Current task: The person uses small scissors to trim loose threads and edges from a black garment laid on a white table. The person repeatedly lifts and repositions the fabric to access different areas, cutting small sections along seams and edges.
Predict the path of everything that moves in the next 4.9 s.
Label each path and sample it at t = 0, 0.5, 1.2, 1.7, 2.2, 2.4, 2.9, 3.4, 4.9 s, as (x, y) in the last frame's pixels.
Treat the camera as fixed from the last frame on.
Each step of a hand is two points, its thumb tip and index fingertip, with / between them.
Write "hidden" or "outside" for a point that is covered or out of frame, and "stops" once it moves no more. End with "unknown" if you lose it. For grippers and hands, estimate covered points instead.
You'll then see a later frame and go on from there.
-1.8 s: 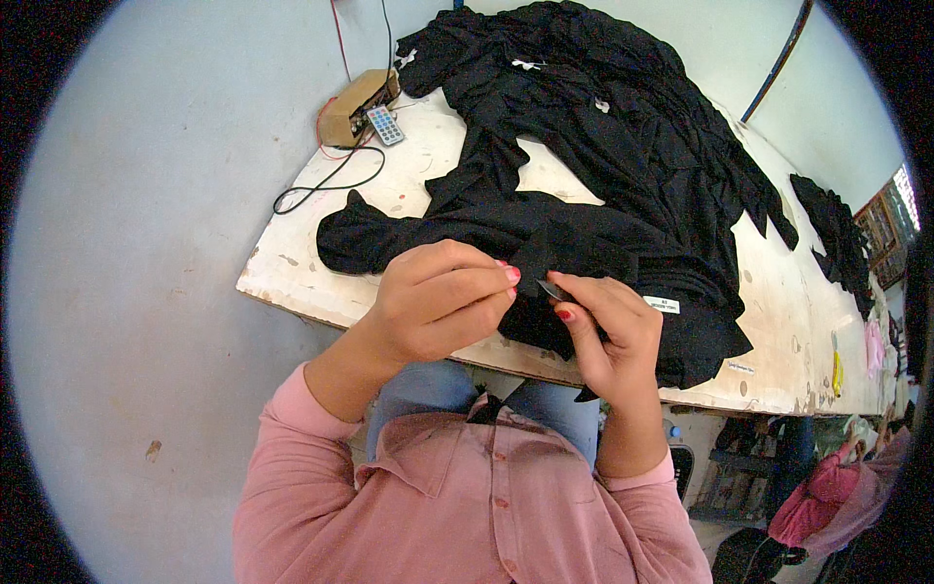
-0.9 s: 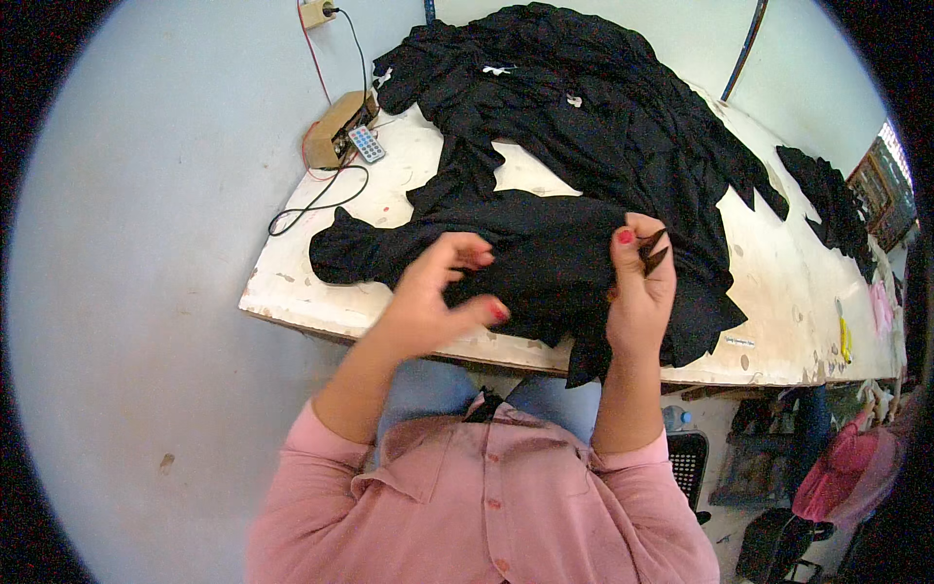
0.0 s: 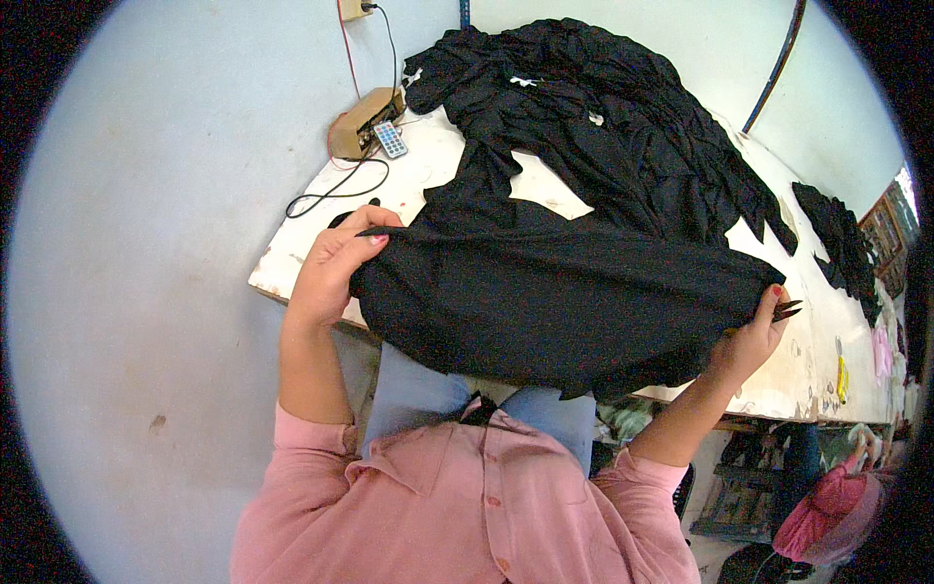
small thread snips with yellow handle: (781, 312) (535, 288) (757, 277) (800, 262) (688, 245) (626, 240) (786, 242) (779, 266) (612, 295)
black button-up shirt: (555, 299) (525, 302) (555, 290) (532, 187) (524, 285) (525, 298) (560, 268) (551, 262) (516, 301)
left hand: (380, 241)/(400, 238) (459, 264)/(467, 263) (382, 230)/(395, 216) (291, 50)/(281, 23) (510, 238)/(524, 218) (537, 262)/(534, 249) (477, 202)/(484, 178) (373, 212)/(384, 181) (558, 244)/(546, 254)
right hand: (773, 286)/(768, 279) (512, 273)/(528, 229) (735, 251)/(728, 249) (781, 233)/(772, 229) (611, 230)/(620, 182) (574, 226)/(576, 219) (766, 211)/(758, 207) (760, 233)/(751, 231) (564, 260)/(573, 242)

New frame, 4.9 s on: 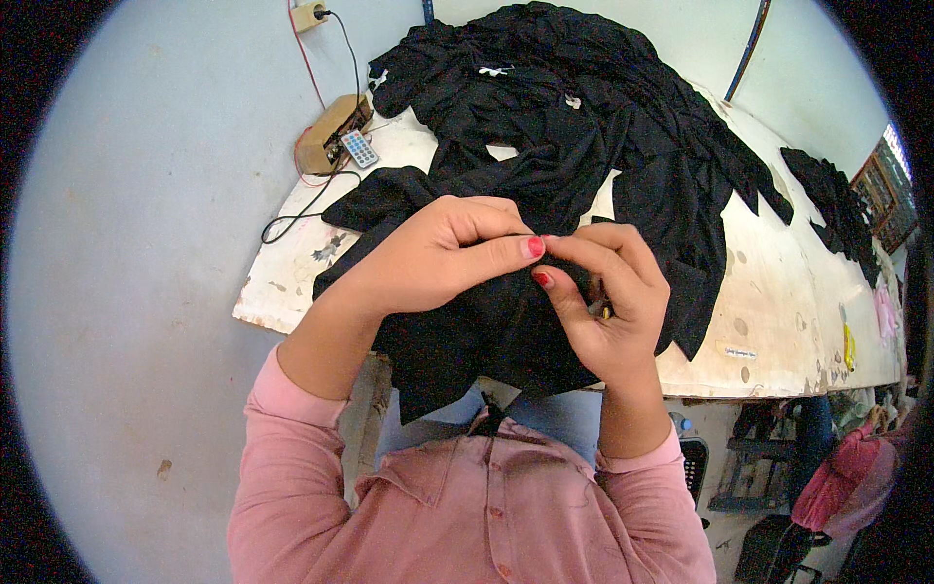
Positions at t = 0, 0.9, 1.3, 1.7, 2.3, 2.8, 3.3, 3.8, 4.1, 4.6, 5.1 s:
small thread snips with yellow handle: (601, 304) (597, 261) (576, 277) (570, 279) (568, 276) (714, 250) (700, 247) (553, 252) (519, 244) (509, 247) (522, 247)
black button-up shirt: (496, 321) (497, 317) (487, 329) (481, 332) (483, 327) (508, 298) (492, 291) (477, 300) (470, 320) (461, 320) (464, 312)
left hand: (536, 254)/(525, 264) (531, 233)/(532, 254) (532, 246)/(538, 266) (538, 244)/(525, 280) (530, 247)/(542, 268) (411, 275)/(410, 241) (403, 234)/(402, 191) (495, 246)/(493, 235) (497, 255)/(500, 239) (489, 263)/(485, 253) (488, 266)/(487, 256)
right hand: (545, 270)/(553, 250) (584, 282)/(603, 219) (573, 296)/(579, 243) (570, 295)/(570, 245) (572, 293)/(567, 248) (666, 238)/(667, 234) (681, 245)/(691, 230) (522, 238)/(534, 196) (523, 263)/(524, 214) (518, 264)/(513, 221) (526, 262)/(518, 224)

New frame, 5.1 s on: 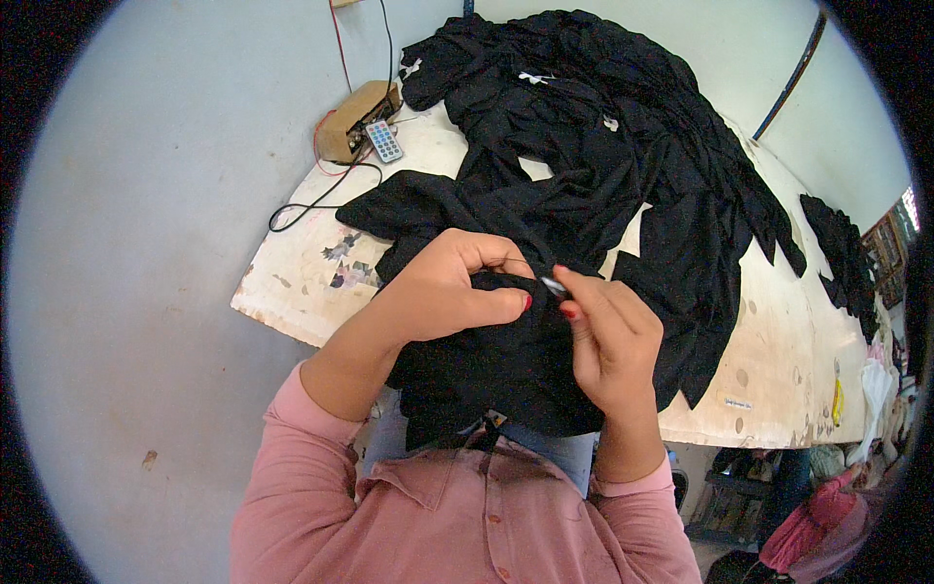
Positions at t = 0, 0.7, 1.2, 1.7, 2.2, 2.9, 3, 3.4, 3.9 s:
small thread snips with yellow handle: (559, 291) (544, 298) (547, 298) (587, 321) (562, 314) (546, 288) (546, 288) (544, 287) (564, 296)
black button-up shirt: (489, 350) (485, 353) (487, 358) (500, 354) (472, 257) (483, 348) stops
right hand: (559, 305)/(560, 268) (556, 313)/(552, 275) (559, 313)/(555, 276) (556, 312)/(566, 286) (528, 305)/(541, 281) (542, 305)/(551, 259) (547, 304)/(552, 259) (543, 303)/(551, 256) (548, 307)/(558, 261)

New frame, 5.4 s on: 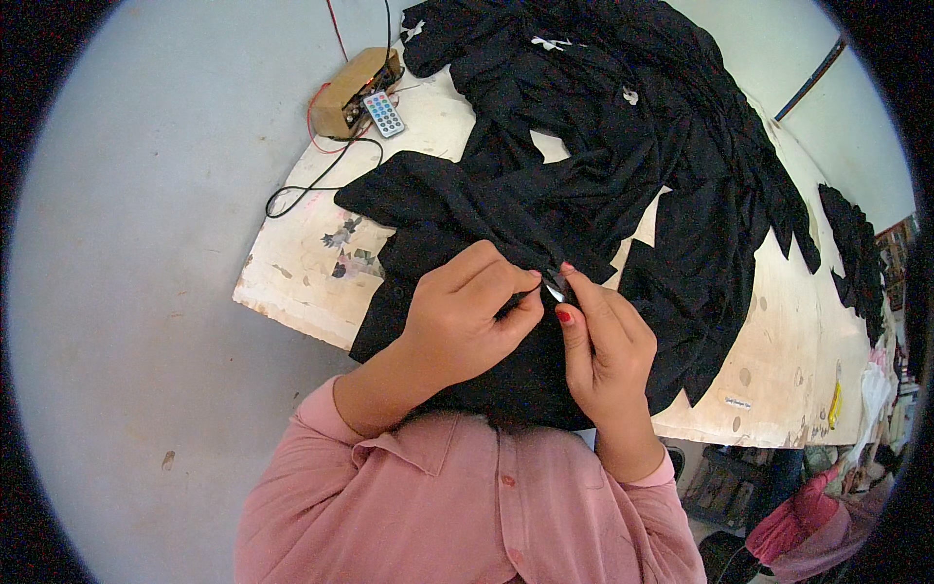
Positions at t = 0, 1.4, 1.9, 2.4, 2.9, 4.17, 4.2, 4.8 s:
small thread snips with yellow handle: (558, 289) (608, 362) (778, 316) (718, 325) (691, 376) (594, 339) (595, 335) (633, 326)
black button-up shirt: (518, 350) (531, 352) (551, 271) (543, 259) (519, 244) (514, 245) (515, 244) (500, 235)
left hand: (527, 286)/(527, 278) (525, 307)/(531, 297) (342, 115)/(344, 92) (392, 231)/(381, 240) (580, 270)/(596, 279) (574, 303)/(583, 302) (575, 300)/(585, 306) (539, 269)/(553, 270)
right hand: (557, 308)/(566, 270) (584, 318)/(592, 317) (755, 279)/(773, 286) (703, 319)/(715, 303) (678, 373)/(687, 343) (596, 353)/(607, 322) (597, 351)/(607, 321) (618, 341)/(641, 295)

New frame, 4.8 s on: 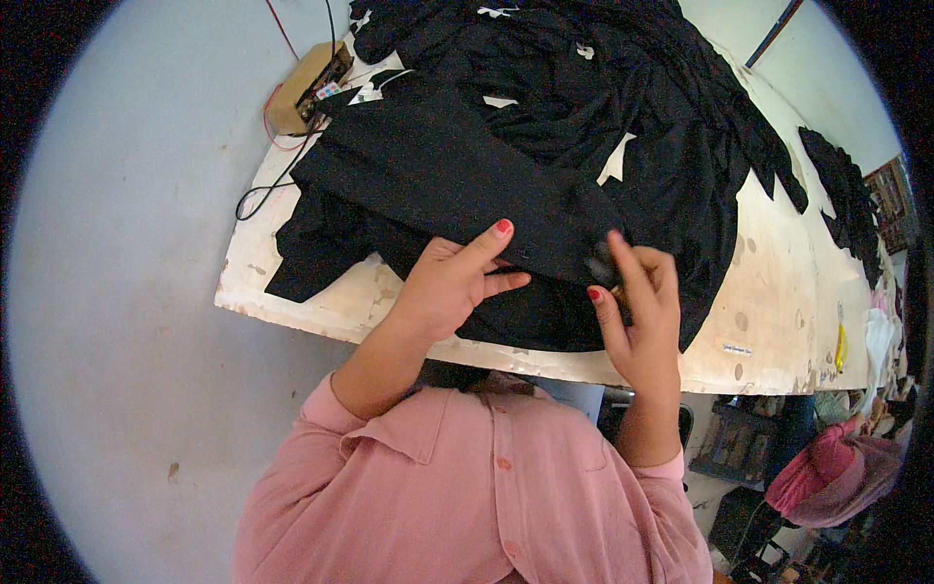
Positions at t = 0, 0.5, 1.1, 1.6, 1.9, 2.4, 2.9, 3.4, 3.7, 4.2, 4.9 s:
small thread snips with yellow handle: (606, 273) (546, 275) (600, 272) (528, 259) (515, 267) (517, 262) (594, 264) (623, 275) (563, 279) (584, 240) (575, 239)
black button-up shirt: (452, 197) (443, 206) (440, 193) (429, 199) (425, 200) (425, 200) (424, 164) (442, 183) (442, 181) (430, 174) (426, 182)
left hand: (496, 225)/(512, 225) (506, 241)/(521, 233) (455, 209)/(482, 208) (472, 226)/(497, 225) (478, 230)/(507, 233) (477, 228)/(504, 237) (508, 251)/(507, 211) (505, 229)/(516, 216) (508, 237)/(516, 204) (488, 227)/(497, 208) (492, 247)/(500, 221)
right hand: (592, 291)/(608, 239) (555, 292)/(555, 252) (594, 279)/(600, 239) (534, 280)/(536, 235) (525, 282)/(523, 240) (527, 280)/(529, 245) (552, 259)/(555, 250) (605, 246)/(612, 224) (550, 262)/(545, 227) (564, 257)/(576, 196) (545, 252)/(553, 206)

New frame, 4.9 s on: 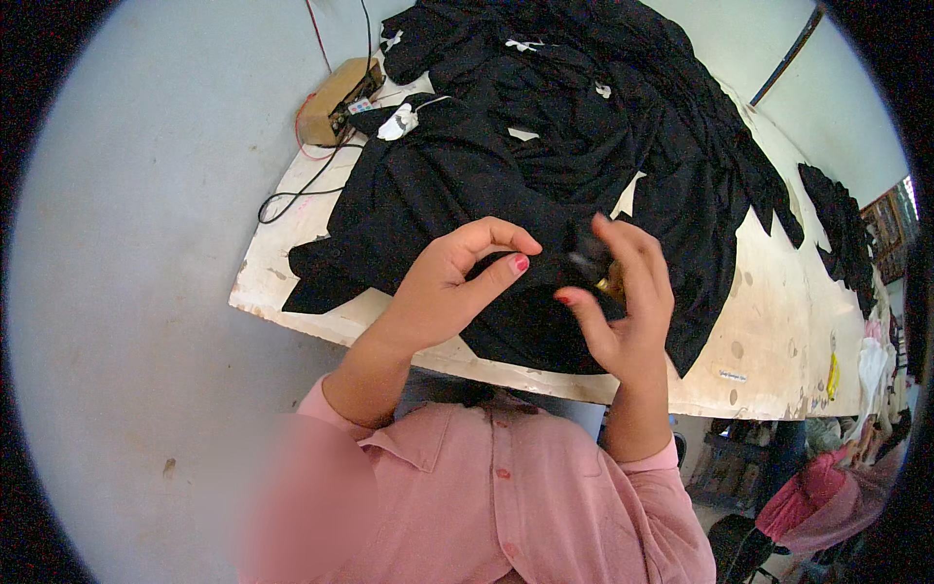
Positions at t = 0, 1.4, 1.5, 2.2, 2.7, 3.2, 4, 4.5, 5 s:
small thread snips with yellow handle: (598, 267) (635, 329) (631, 311) (501, 316) (540, 318) (539, 289) (564, 309) (576, 292) (478, 309)
black button-up shirt: (467, 204) (460, 248) (465, 249) (446, 250) (441, 250) (452, 252) (457, 241) stops
left hand: (523, 270)/(532, 247) (448, 288)/(478, 287) (446, 282)/(466, 279) (471, 304)/(471, 282) (470, 293)/(479, 285) (486, 317)/(487, 294) (481, 294)/(495, 310) (427, 272)/(449, 260) (435, 278)/(467, 278)
right hand: (570, 279)/(582, 237) (608, 320)/(622, 287) (605, 316)/(628, 272) (510, 335)/(506, 293) (513, 328)/(512, 291) (502, 301)/(508, 285) (516, 324)/(529, 292) (541, 310)/(551, 238) (493, 323)/(481, 282)

